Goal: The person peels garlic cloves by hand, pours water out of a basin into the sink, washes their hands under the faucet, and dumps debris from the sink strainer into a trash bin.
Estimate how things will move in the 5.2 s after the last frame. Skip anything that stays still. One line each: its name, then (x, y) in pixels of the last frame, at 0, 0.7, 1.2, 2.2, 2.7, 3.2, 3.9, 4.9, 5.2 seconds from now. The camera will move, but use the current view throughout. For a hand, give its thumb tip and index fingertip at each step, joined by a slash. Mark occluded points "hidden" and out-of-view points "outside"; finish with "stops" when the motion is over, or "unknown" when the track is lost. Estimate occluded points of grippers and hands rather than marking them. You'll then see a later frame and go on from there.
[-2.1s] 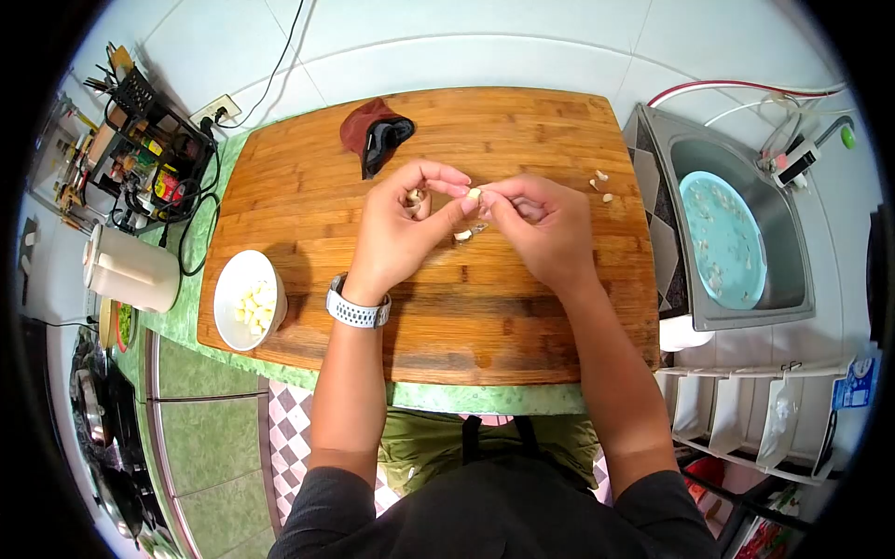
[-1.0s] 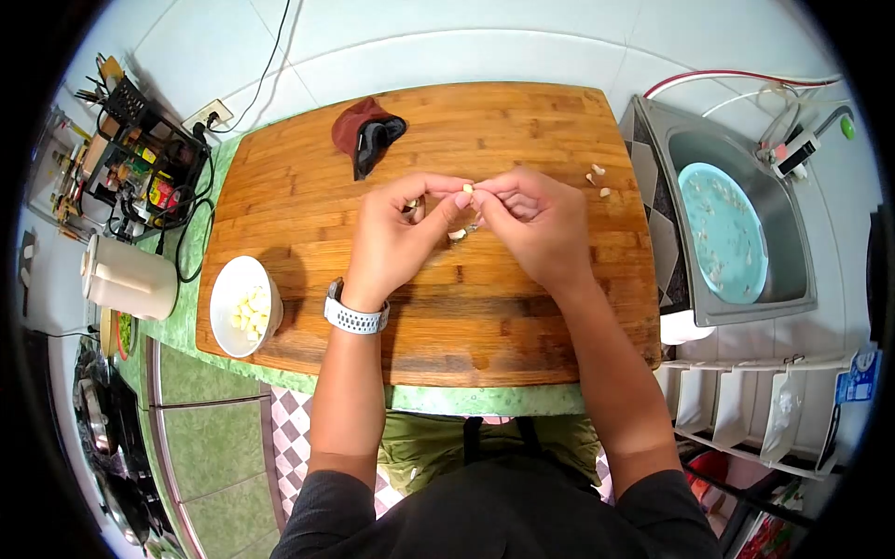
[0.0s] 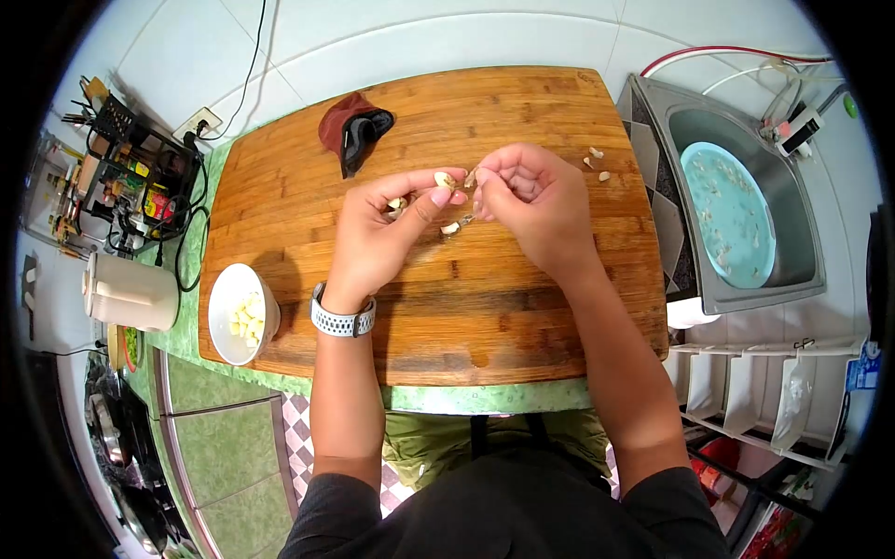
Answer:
garlic clove: (445, 180) (451, 181) (451, 180) (457, 192) (457, 194) (455, 194) (453, 194) (438, 181) (445, 180)
left hand: (450, 190)/(460, 171) (454, 192)/(460, 184) (454, 193)/(457, 187) (456, 202)/(450, 190) (455, 203)/(451, 192) (456, 202)/(454, 189) (452, 206)/(450, 191) (435, 191)/(440, 190) (444, 194)/(451, 195)
right hand: (481, 180)/(478, 179) (473, 194)/(482, 192) (485, 173)/(490, 169) (473, 190)/(470, 186) (476, 193)/(472, 189) (474, 195)/(470, 189) (475, 195)/(471, 190) (474, 185)/(474, 167) (471, 201)/(472, 186)

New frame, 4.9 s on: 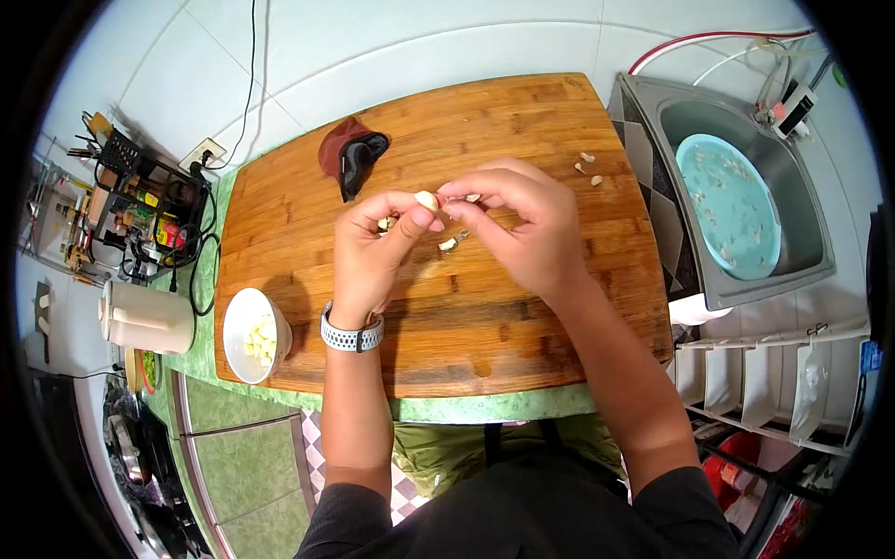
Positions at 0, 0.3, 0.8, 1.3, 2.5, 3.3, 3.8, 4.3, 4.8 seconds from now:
garlic clove: (447, 243) (447, 243) (447, 243) (447, 243) (447, 243) (443, 249) (449, 200) (447, 192) (445, 201)
handful of garlic scraps: (385, 224) (391, 225) (394, 225) (391, 223) hidden (382, 184) (382, 210) (388, 208) (391, 213)
left hand: (424, 211)/(430, 210) (431, 214)/(439, 215) (424, 208)/(439, 214) (424, 208)/(439, 212) (217, 317)/(218, 334) (401, 174)/(412, 177) (432, 214)/(432, 193) (441, 208)/(433, 195) (441, 210)/(429, 197)
right hand: (458, 203)/(456, 186) (456, 219)/(454, 206) (459, 215)/(460, 204) (462, 210)/(466, 200) (472, 182)/(477, 177) (454, 246)/(452, 238) (456, 198)/(457, 191) (457, 197)/(458, 186) (454, 205)/(456, 194)

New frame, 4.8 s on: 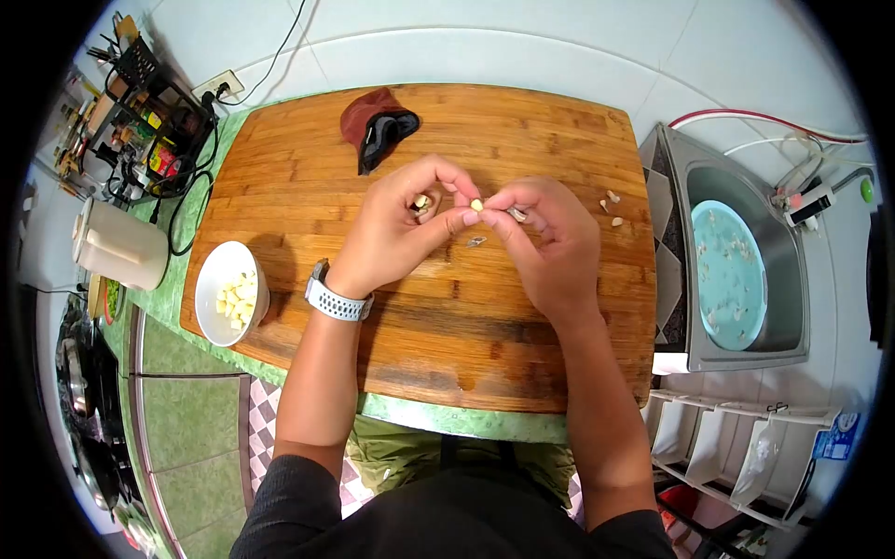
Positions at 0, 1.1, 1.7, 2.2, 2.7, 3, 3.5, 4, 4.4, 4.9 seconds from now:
garlic clove: (477, 205) (478, 201) (490, 196) (490, 199) (482, 198) (485, 203) (489, 193) (486, 188) (483, 196) (481, 194)
left hand: (475, 216)/(467, 198) (469, 201)/(475, 190) (477, 207)/(476, 198) (479, 205)/(479, 197) (479, 196)/(481, 188) (484, 199)/(485, 187) (485, 201)/(486, 190) (481, 196)/(482, 189) (484, 202)/(481, 198) (483, 200)/(486, 188)
right hand: (491, 215)/(497, 204) (501, 205)/(506, 198) (493, 211)/(495, 203) (502, 212)/(504, 212) (501, 206)/(500, 200) (502, 206)/(502, 204) (506, 201)/(501, 201) (505, 198)/(502, 194) (507, 202)/(504, 201) (502, 206)/(501, 200)

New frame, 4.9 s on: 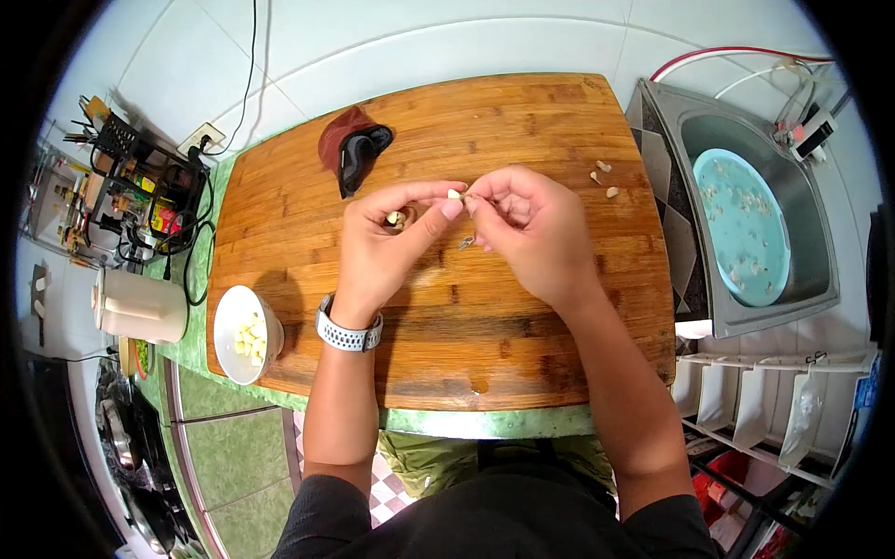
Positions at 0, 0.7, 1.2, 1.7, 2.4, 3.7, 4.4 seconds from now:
garlic clove: (454, 196) (454, 191) (457, 194) (437, 184) (455, 198) (275, 188) hidden
left hand: (452, 203)/(455, 190) (446, 199)/(453, 185) (445, 203)/(449, 190) (420, 185)/(428, 189) (443, 195)/(443, 188) (253, 201)/(263, 182) (180, 323)/(196, 311)
right hand: (473, 205)/(472, 199) (471, 201)/(472, 194) (473, 201)/(473, 199) (480, 194)/(484, 180) (471, 207)/(472, 191) (503, 170)/(497, 170) (505, 183)/(503, 179)

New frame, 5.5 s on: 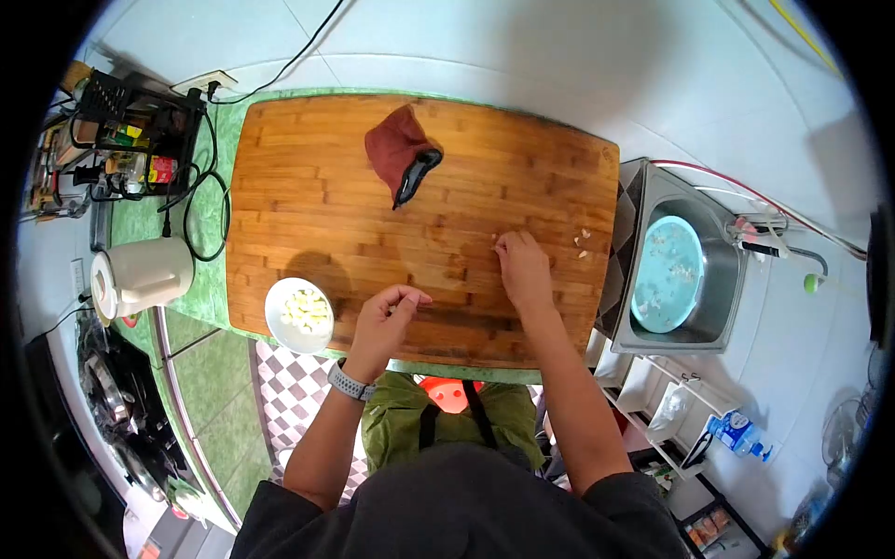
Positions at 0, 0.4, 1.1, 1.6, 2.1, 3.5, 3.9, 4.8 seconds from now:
handful of garlic scraps: hidden hidden (546, 317) (525, 302) (491, 313) (576, 441) hidden hidden
left hand: (415, 295)/(426, 302) (402, 288)/(417, 295) (544, 277)/(559, 307) (528, 269)/(524, 304) (499, 280)/(492, 309) (602, 426)/(583, 442) (589, 526)/(576, 531) outside
right hand: (501, 248)/(504, 243) (495, 241)/(497, 237) (548, 325)/(557, 312) (591, 283)/(603, 253) (580, 253)/(581, 244) (629, 508)/(633, 498) outside outside

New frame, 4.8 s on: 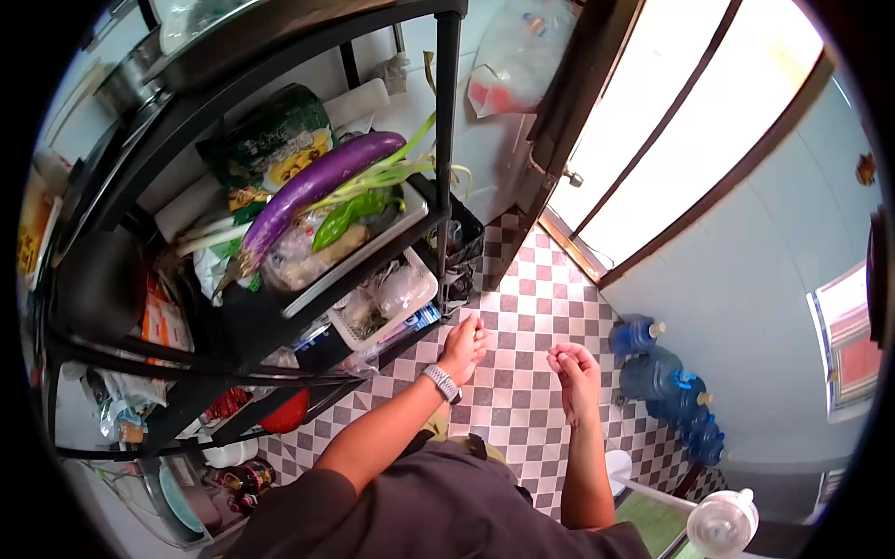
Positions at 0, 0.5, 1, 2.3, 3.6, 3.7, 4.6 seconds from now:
left hand: (473, 313)/(479, 327) (455, 205)/(455, 208) (454, 215)/(450, 215) (446, 214)/(441, 212) (376, 505)/(373, 509) (343, 540)/(341, 541) outside
right hand: (563, 355)/(560, 348) (613, 254)/(611, 249) (627, 203)/(623, 200) (621, 205)/(617, 203) (485, 220)/(489, 224) (483, 274)/(491, 275) (299, 430)/(301, 432)

